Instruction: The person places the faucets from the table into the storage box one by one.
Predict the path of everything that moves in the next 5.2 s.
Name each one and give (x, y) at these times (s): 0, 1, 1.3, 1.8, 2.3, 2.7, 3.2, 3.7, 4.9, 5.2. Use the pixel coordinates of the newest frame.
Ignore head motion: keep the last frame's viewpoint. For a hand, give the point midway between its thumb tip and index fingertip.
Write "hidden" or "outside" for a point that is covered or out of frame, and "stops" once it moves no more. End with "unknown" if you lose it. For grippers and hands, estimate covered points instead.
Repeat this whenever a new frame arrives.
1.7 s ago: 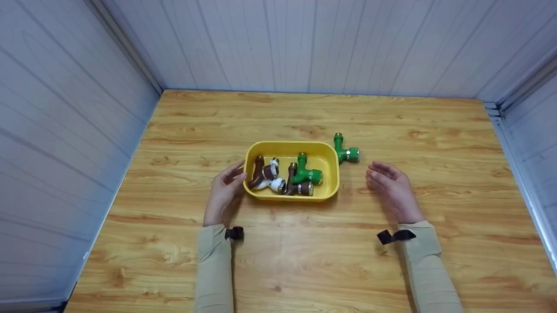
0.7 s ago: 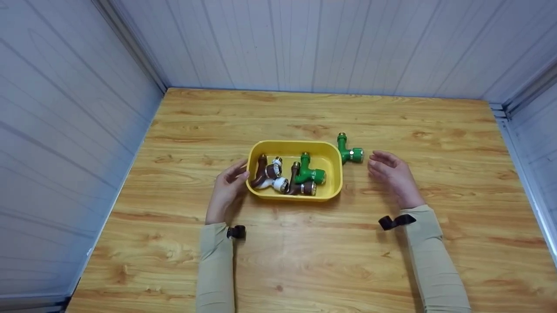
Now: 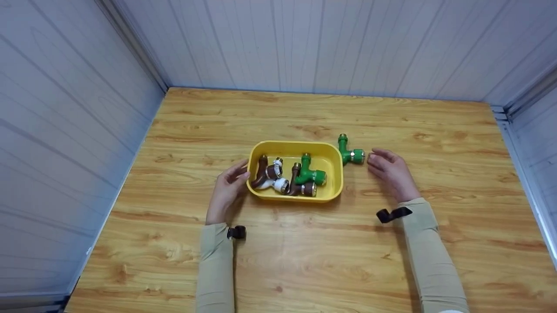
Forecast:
right hand: (369, 152) (361, 150) (361, 151) (358, 151) (356, 151) (358, 151) (358, 151) stops

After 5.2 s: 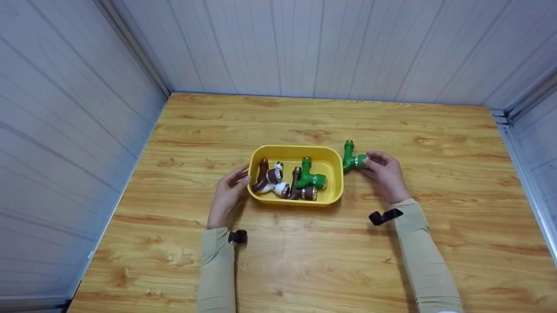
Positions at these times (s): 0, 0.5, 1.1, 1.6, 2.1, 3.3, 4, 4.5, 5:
green faucet: (352, 161) (360, 163) (364, 164) (364, 166) (361, 167) (338, 173) (325, 177) (318, 180) (317, 182)
right hand: (362, 155) (371, 158) (377, 160) (378, 162) (376, 162) (352, 167) (338, 170) (332, 173) (329, 174)

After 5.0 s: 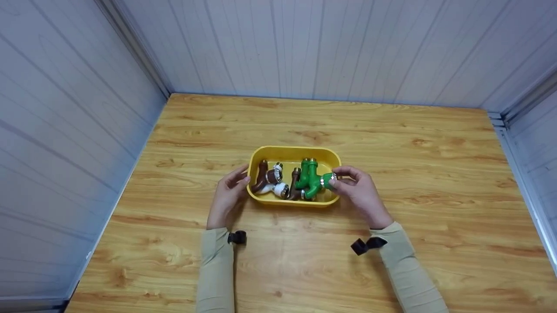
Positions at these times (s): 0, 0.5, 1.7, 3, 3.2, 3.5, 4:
green faucet: (316, 183) (311, 183) (296, 186) (292, 184) stops
right hand: (328, 175) (322, 176) (307, 178) (308, 172) stops

